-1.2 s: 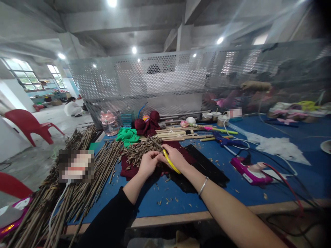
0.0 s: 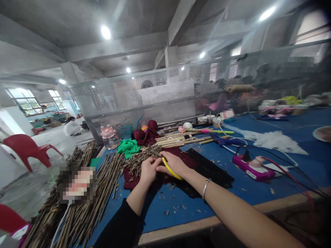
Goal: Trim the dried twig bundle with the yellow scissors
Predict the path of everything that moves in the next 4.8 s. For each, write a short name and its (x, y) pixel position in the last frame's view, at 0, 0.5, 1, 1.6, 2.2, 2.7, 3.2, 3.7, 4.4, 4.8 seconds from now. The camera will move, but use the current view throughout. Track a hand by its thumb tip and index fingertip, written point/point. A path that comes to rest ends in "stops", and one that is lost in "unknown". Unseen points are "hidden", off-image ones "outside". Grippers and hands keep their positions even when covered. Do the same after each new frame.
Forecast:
left hand: (162, 158)/(162, 161) (160, 157)/(160, 160) (160, 157)/(159, 160) (163, 159)/(162, 160) (161, 158)/(160, 160) (159, 157)/(159, 158) (159, 159)/(160, 159) (154, 160)/(155, 157) (160, 166)/(159, 162) (159, 165)/(157, 159)
right hand: (158, 168)/(159, 155) (157, 166)/(160, 158) (158, 167)/(160, 155) (157, 165)/(160, 155) (156, 166)/(159, 156) (159, 165)/(160, 158) (158, 166)/(159, 159) (154, 168)/(158, 160) (155, 173)/(160, 162) (155, 171)/(160, 165)

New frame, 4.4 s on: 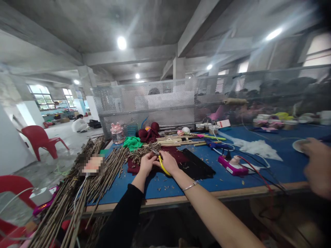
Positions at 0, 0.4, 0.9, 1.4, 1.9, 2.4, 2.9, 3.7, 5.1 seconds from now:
left hand: (158, 157)/(158, 154) (158, 155)/(156, 152) (158, 155)/(156, 155) (156, 154)/(155, 154) (156, 154)/(155, 156) (155, 154)/(155, 155) (155, 154)/(155, 155) (155, 154)/(156, 156) (152, 153)/(153, 156)

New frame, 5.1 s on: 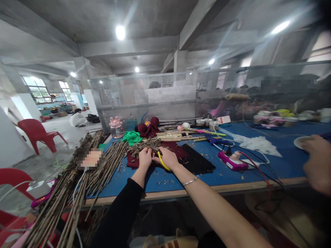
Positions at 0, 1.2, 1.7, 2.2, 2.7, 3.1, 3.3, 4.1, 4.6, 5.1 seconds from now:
scissors with yellow and red handles: (160, 158) (168, 149) (170, 148) (170, 149) (171, 147) (172, 147) (171, 147) (168, 154) stops
bunch of dried twig pieces: (144, 146) (151, 149) (154, 148) (153, 148) (153, 148) (150, 147) (149, 146) (153, 145) stops
left hand: (152, 148)/(153, 151) (141, 142)/(140, 141) (150, 147)/(151, 146) (150, 152)/(153, 148) (145, 142)/(144, 139) (163, 158)/(160, 159) (159, 159)/(159, 159) (154, 143)/(153, 145) (153, 147)/(154, 148) (156, 144)/(155, 146)
right hand: (153, 158)/(158, 151) (162, 147)/(164, 145) (163, 145)/(165, 145) (162, 147)/(164, 145) (163, 145)/(166, 143) (164, 143)/(167, 142) (164, 144)/(166, 143) (160, 155)/(162, 148) (160, 153)/(166, 156) (159, 155)/(162, 151)

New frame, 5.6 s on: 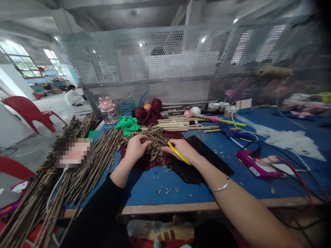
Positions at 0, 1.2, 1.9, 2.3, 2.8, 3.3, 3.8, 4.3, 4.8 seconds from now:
left hand: (152, 143)/(150, 143) (154, 139)/(151, 141) (152, 136)/(150, 139) (149, 134)/(148, 137) (159, 144)/(157, 149) (132, 149)/(129, 148) (141, 137)/(143, 138) (133, 135)/(131, 133) (146, 139)/(145, 138)
right hand: (162, 149)/(170, 151) (162, 152)/(172, 155) (164, 150)/(172, 154) (167, 148)/(175, 153) (165, 152)/(175, 157) (163, 145)/(170, 149) stops

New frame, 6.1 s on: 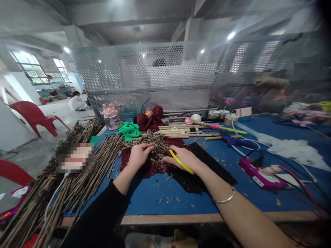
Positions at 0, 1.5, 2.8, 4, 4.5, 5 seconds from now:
scissors with yellow and red handles: (175, 158) (179, 158) (177, 161) (185, 162) (177, 161) (176, 163)
bunch of dried twig pieces: (153, 147) (151, 144) (151, 144) (153, 145) (146, 143) (145, 143)
left hand: (153, 147)/(153, 147) (154, 152)/(154, 156) (156, 152)/(156, 156) (151, 147)/(148, 147) (156, 151)/(148, 150) (155, 151)/(147, 150)
right hand: (163, 158)/(169, 152) (168, 157)/(176, 159) (166, 161)/(175, 164) (175, 151)/(176, 168) (162, 153)/(169, 170) (165, 150)/(168, 169)

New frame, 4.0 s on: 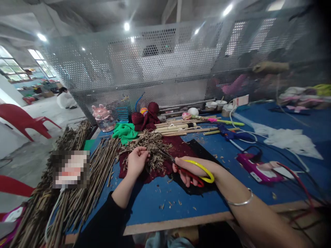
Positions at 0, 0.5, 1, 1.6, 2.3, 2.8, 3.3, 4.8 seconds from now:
scissors with yellow and red handles: (185, 167) (176, 167) (176, 168) (177, 168) (185, 151) (184, 155) (187, 162) (189, 156)
bunch of dried twig pieces: (151, 148) (143, 147) (143, 147) (143, 146) (153, 148) stops
left hand: (149, 151)/(146, 150) (155, 155)/(146, 155) (153, 155)/(145, 155) (152, 156)/(146, 156) (149, 147)/(150, 142) (146, 143)/(149, 141) (150, 149)/(150, 149) (150, 149)/(151, 151)
right hand: (174, 157)/(176, 172) (161, 160)/(169, 174) (163, 155)/(168, 173) (165, 156)/(169, 174) (183, 137)/(175, 151) (179, 142)/(173, 157) (179, 147)/(175, 167) (187, 144)/(177, 156)

